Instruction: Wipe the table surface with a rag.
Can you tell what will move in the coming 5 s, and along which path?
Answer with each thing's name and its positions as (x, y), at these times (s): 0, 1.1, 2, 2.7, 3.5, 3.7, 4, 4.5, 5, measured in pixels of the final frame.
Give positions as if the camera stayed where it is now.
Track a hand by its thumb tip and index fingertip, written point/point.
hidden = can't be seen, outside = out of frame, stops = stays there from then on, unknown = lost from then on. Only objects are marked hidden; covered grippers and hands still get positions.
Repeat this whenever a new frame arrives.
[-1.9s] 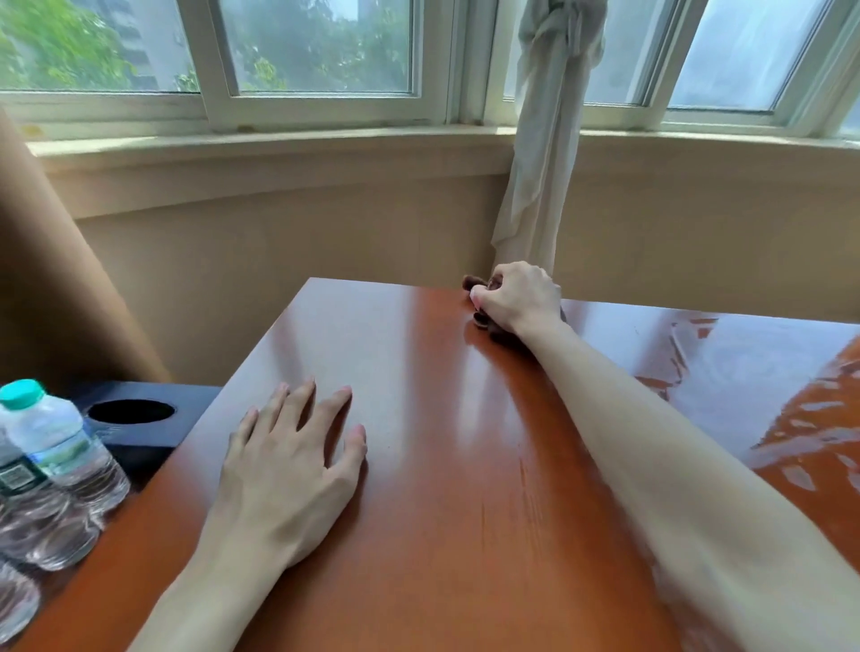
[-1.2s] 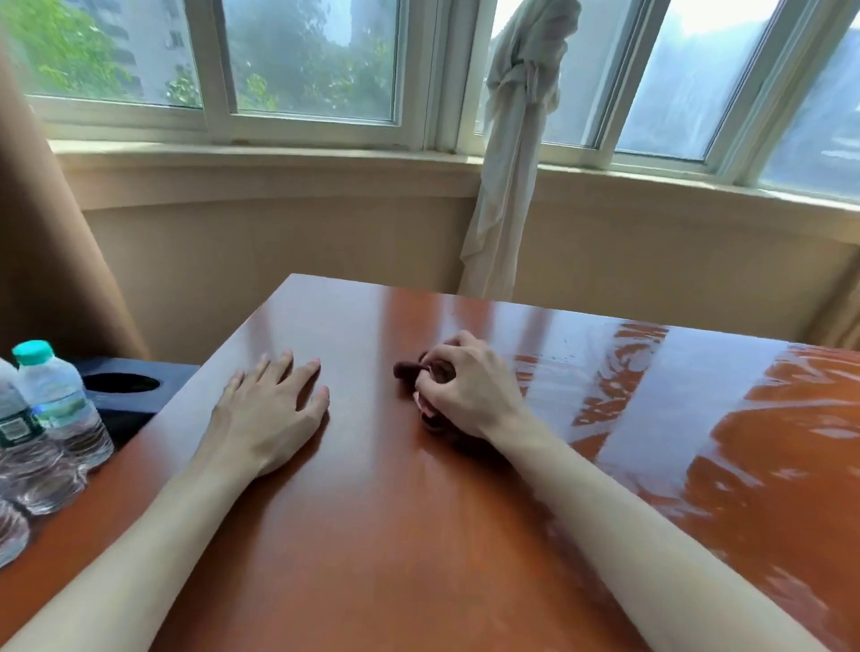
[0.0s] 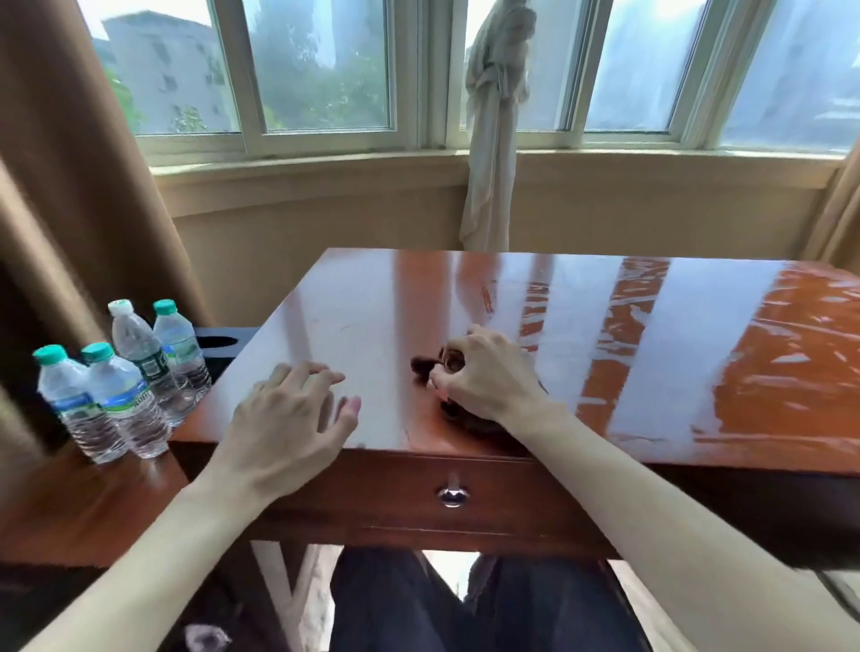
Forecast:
dark brown rag: (457, 387) (356, 399) (468, 408) (430, 415) (334, 403) (303, 441) (349, 443) (479, 406) (478, 393)
left hand: (356, 402)/(345, 385) (343, 461)/(320, 368) (346, 461)/(321, 370) (344, 459)/(317, 368) (288, 456)/(284, 377) (279, 453)/(284, 377) (287, 451)/(283, 377) (314, 400)/(315, 366) (379, 395)/(380, 370)
right hand: (433, 368)/(453, 372) (330, 376)/(346, 373) (444, 391)/(469, 395) (408, 396)/(427, 398) (313, 380)/(328, 372) (281, 455)/(297, 433) (329, 451)/(343, 435) (455, 387)/(468, 386) (447, 381)/(467, 374)

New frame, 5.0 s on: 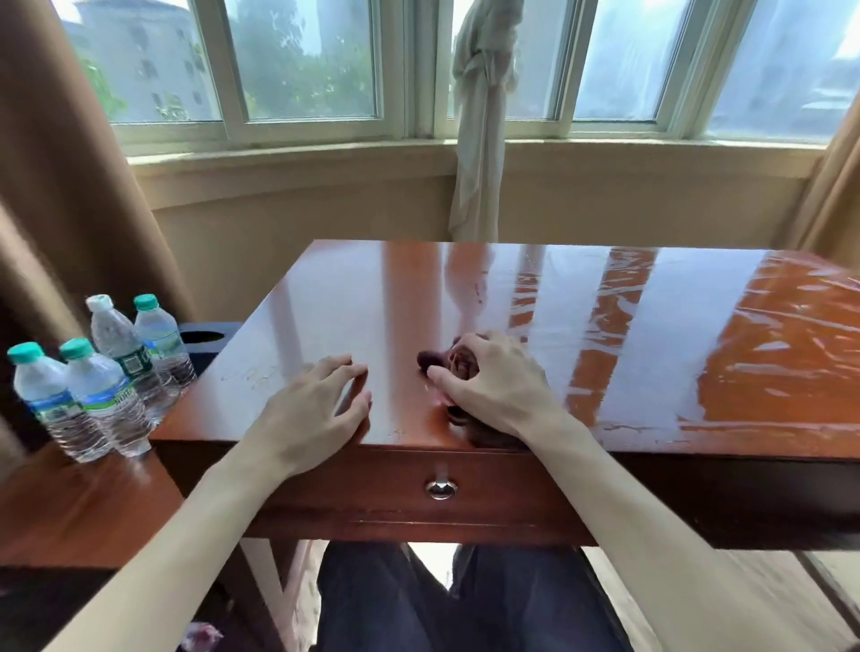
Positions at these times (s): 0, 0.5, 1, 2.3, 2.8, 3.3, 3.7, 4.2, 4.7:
dark brown rag: (464, 387) (465, 345) (457, 252) (456, 250) (464, 334) (448, 257) (414, 278) (469, 293) (446, 257)
left hand: (365, 391)/(366, 365) (394, 313)/(387, 298) (397, 289)/(387, 277) (397, 291)/(387, 277) (395, 299)/(385, 284) (397, 289)/(388, 278) stops
right hand: (433, 375)/(453, 368) (444, 324)/(458, 321) (444, 239)/(456, 244) (444, 238)/(454, 243) (445, 328)/(454, 326) (437, 242)/(448, 245) (400, 268)/(408, 266) (457, 287)/(466, 289) (435, 246)/(444, 248)

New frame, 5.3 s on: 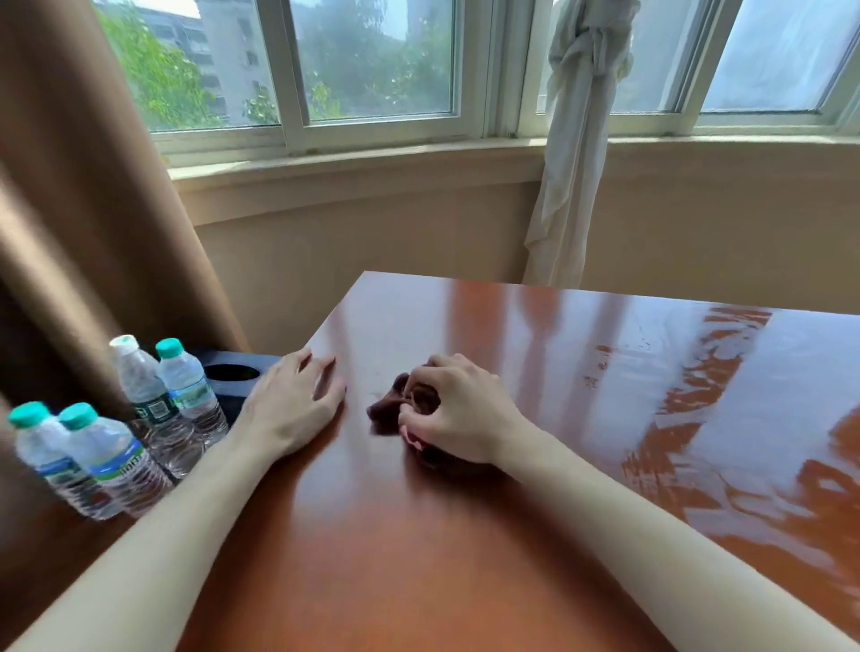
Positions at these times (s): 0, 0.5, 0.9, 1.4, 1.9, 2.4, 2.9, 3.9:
dark brown rag: (419, 417) (416, 298) (357, 456) (372, 315) (465, 355) (573, 386) (560, 311) (568, 300)
left hand: (342, 377)/(332, 360) (342, 377)/(330, 344) (323, 373)/(329, 356) (331, 378)/(331, 354) (343, 377)/(337, 374) (492, 373)/(482, 348) (493, 372)/(483, 343) (497, 369)/(482, 337)
right hand: (401, 412)/(409, 403) (404, 291)/(414, 290) (335, 456)/(346, 443) (358, 305)/(373, 303) (454, 346)/(467, 344) (558, 373)/(570, 371) (550, 300)/(567, 304) (556, 289)/(569, 292)

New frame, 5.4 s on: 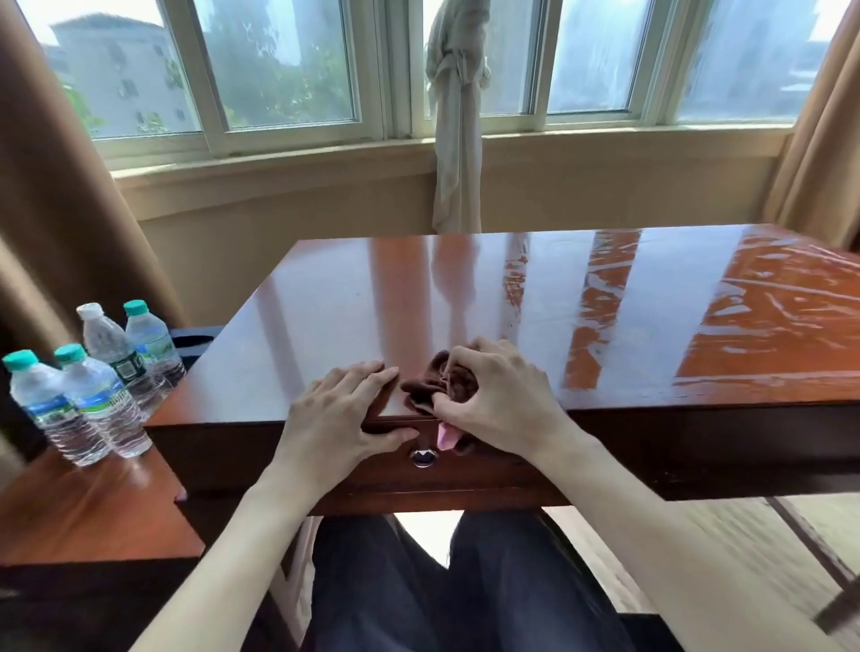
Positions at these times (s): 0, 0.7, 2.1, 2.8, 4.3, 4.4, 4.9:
dark brown rag: (451, 394) (436, 397) (491, 294) (482, 251) (497, 290) (503, 302) (480, 245)
left hand: (415, 429)/(391, 369) (411, 426)/(390, 374) (436, 283)/(429, 275) (435, 276)/(428, 260) stops
right hand: (433, 394)/(451, 385) (415, 384)/(434, 384) (472, 283)/(491, 288) (469, 242)/(484, 244) (484, 275)/(497, 282) (488, 291)/(507, 296) (468, 234)/(480, 237)

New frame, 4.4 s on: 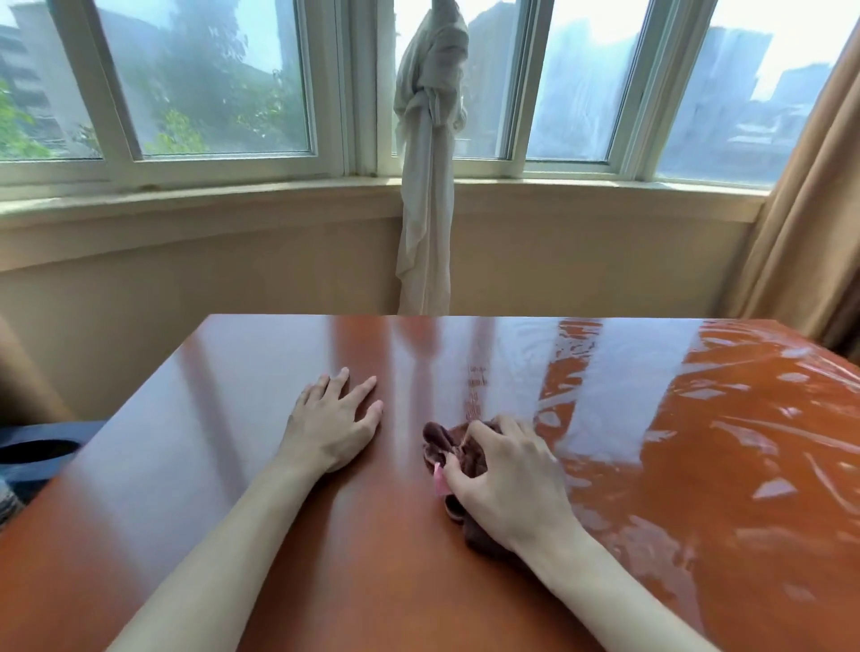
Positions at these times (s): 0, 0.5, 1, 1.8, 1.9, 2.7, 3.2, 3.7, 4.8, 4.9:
dark brown rag: (468, 477) (444, 340) (449, 386) (445, 325) (446, 327) (459, 394) (451, 346) outside outside outside
left hand: (377, 405)/(371, 377) (377, 400)/(372, 372) (380, 402)/(373, 377) (378, 400)/(372, 370) (379, 401)/(373, 371) (381, 404)/(372, 377) (379, 397)/(373, 374) (428, 596)/(414, 530) outside/(386, 634) outside/(386, 635)
right hand: (447, 460)/(474, 464) (429, 326)/(445, 328) (424, 379)/(452, 372) (430, 313)/(448, 313) (432, 315)/(449, 315) (437, 380)/(463, 380) (435, 332)/(456, 333) outside outside outside

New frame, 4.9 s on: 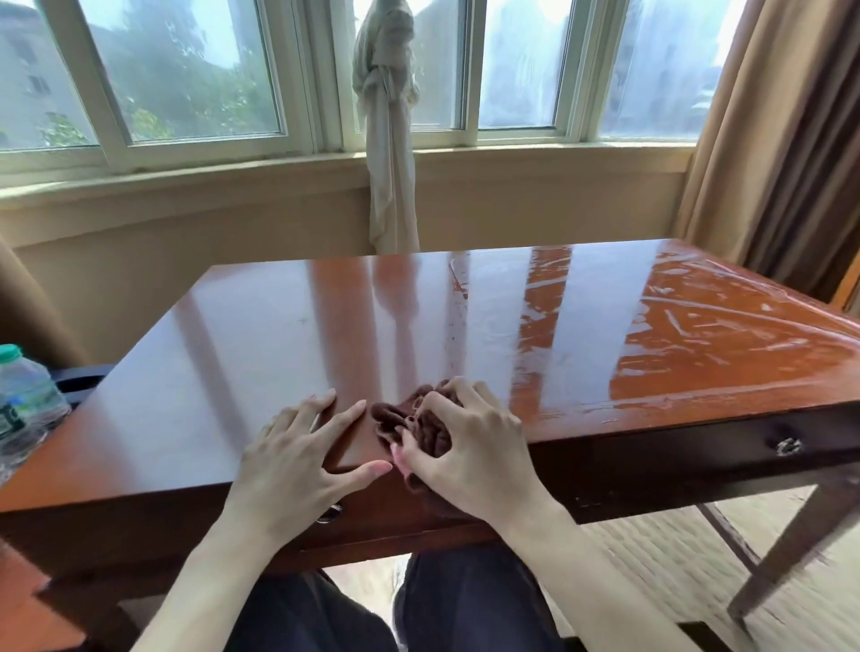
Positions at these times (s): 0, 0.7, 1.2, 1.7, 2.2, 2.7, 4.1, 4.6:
dark brown rag: (423, 437) (471, 387) (442, 282) (440, 277) (450, 320) (439, 257) (455, 296) (457, 295)
left hand: (388, 463)/(363, 398) (378, 370)/(366, 355) (383, 298)/(371, 285) (383, 303)/(372, 286) (385, 305)/(373, 289) (385, 294)/(371, 280) (388, 302)/(375, 287) (388, 301)/(375, 289)
right hand: (404, 439)/(424, 428) (454, 368)/(471, 365) (424, 268)/(440, 272) (423, 269)/(437, 269) (429, 308)/(450, 310) (425, 244)/(438, 248) (439, 284)/(457, 287) (441, 280)/(458, 284)

